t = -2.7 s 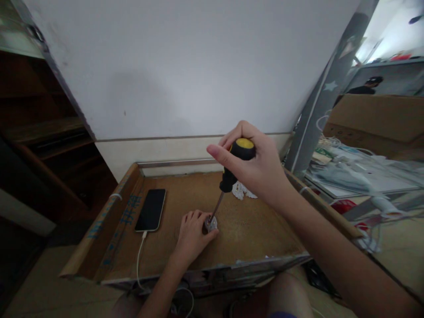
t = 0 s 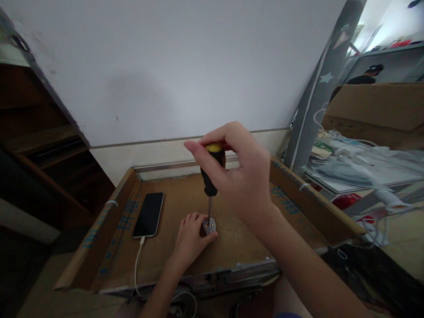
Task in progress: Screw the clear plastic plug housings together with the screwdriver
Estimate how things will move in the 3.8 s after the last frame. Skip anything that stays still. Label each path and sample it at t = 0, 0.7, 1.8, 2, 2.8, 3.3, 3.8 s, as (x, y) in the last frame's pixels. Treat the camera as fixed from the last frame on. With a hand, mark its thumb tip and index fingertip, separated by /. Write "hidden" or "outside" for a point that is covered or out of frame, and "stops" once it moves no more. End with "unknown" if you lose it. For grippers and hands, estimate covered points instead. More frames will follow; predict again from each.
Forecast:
black and yellow screwdriver: (211, 187) (208, 187) (214, 191) (218, 194) (213, 195) (219, 199) (217, 197)
right hand: (188, 150)/(202, 160) (199, 142)/(192, 144) (208, 133)/(203, 149) (201, 138)/(217, 156) (198, 152)/(192, 153) (194, 155)/(202, 161) (203, 138)/(203, 145)

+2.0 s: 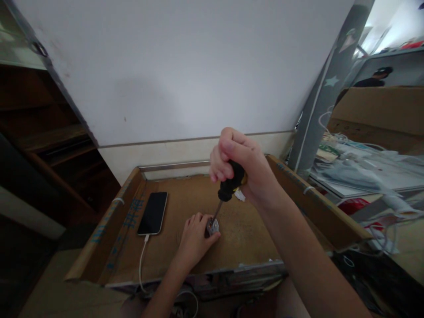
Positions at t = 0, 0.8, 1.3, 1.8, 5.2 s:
black and yellow screwdriver: (225, 192) (220, 192) (223, 196) (222, 195) (234, 208)
right hand: (210, 139)/(223, 156) (207, 152)/(201, 153) (203, 154)/(209, 161) (212, 139)/(211, 146) (250, 189)/(232, 182)

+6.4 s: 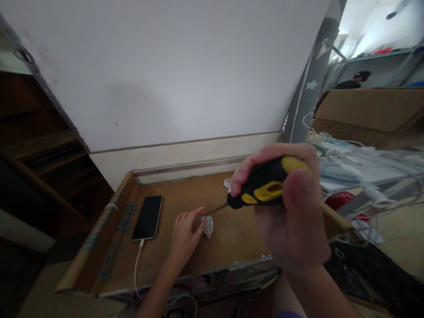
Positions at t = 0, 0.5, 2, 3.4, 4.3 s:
black and yellow screwdriver: (241, 198) (243, 191) (255, 209) stops
clear plastic plug cover: (209, 225) (209, 225) (207, 218) (212, 195) (208, 198)
left hand: (204, 220)/(205, 208) (194, 213)/(197, 205) (210, 235)/(201, 207) (195, 203)/(198, 193) (195, 203)/(197, 202)
right hand: (294, 167)/(265, 162) (274, 198)/(271, 179) (210, 215)/(209, 211) (214, 191)/(208, 192) (209, 202)/(209, 196)

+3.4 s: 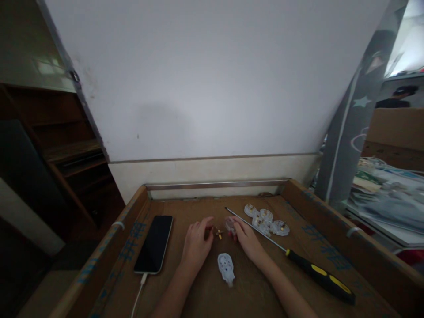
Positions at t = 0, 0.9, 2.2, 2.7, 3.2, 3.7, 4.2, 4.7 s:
clear plastic plug cover: (231, 225) (225, 227) (224, 223) (226, 224) (231, 217) (231, 216) (234, 219) (229, 220)
left hand: (209, 232)/(214, 219) (209, 231)/(212, 230) (213, 227)/(215, 224) (215, 228)/(218, 223) (214, 237)/(214, 235) (213, 236)/(214, 235) (213, 235)/(214, 236) (209, 233)/(213, 230)
right hand: (234, 220)/(226, 220) (227, 233)/(227, 224) (223, 229)/(223, 219) (222, 228)/(224, 220) (228, 220)/(228, 223) (231, 219)/(234, 214) (228, 218)/(231, 215) (233, 224)/(228, 221)

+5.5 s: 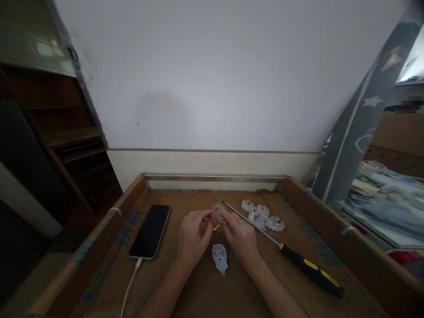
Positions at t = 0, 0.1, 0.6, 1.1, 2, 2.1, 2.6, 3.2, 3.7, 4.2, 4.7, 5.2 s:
small brass plug pin: (217, 228) (217, 228) (217, 228) (217, 228) (217, 228) (217, 228) (217, 228) (211, 212) (213, 213) (213, 214) (212, 213) (216, 213)
left hand: (208, 220)/(213, 215) (208, 220)/(212, 215) (208, 219)/(211, 214) (210, 220)/(211, 218) (211, 220)/(212, 218) (211, 220)/(212, 218) (214, 230)/(215, 227) (207, 218)/(208, 213) (209, 218)/(212, 214) (208, 216)/(209, 215) (205, 214)/(205, 207) (212, 217)/(211, 212)
right hand: (226, 220)/(218, 215) (222, 219)/(219, 213) (219, 215)/(224, 202) (217, 218)/(217, 203) (217, 220)/(214, 204) (216, 220)/(214, 205) (225, 210)/(225, 200) (222, 213)/(223, 201) (217, 219)/(215, 205) (216, 223)/(213, 208) (216, 220)/(214, 207) (226, 209)/(220, 209)

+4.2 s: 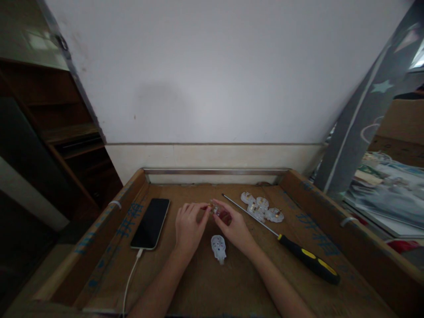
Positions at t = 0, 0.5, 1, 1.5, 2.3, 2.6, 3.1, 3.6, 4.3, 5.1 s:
whitish plastic plug housing half: (219, 247) (219, 247) (219, 247) (219, 247) (215, 224) (211, 211) (208, 214) (209, 210) stops
clear plastic plug cover: (215, 208) (214, 206) (220, 207) (223, 206) (228, 202) (223, 204) (214, 213) stops
small brass plug pin: (211, 206) (210, 205) (215, 205) (218, 203) (227, 197) (223, 199) hidden hidden hidden hidden
left hand: (207, 209)/(208, 208) (204, 206)/(204, 199) (210, 209)/(210, 204) (213, 213)/(210, 202) (216, 235)/(214, 216) (211, 220)/(210, 203) (210, 224)/(211, 205) (210, 211)/(212, 208) (208, 209)/(211, 205) (210, 212)/(213, 203)
right hand: (215, 215)/(212, 200) (214, 213)/(213, 199) (225, 202)/(219, 201) (225, 206)/(219, 205) (230, 197)/(227, 195) (225, 202)/(223, 198) (214, 212)/(211, 206) (215, 213)/(210, 203) (214, 211)/(212, 205) (217, 206)/(214, 207)

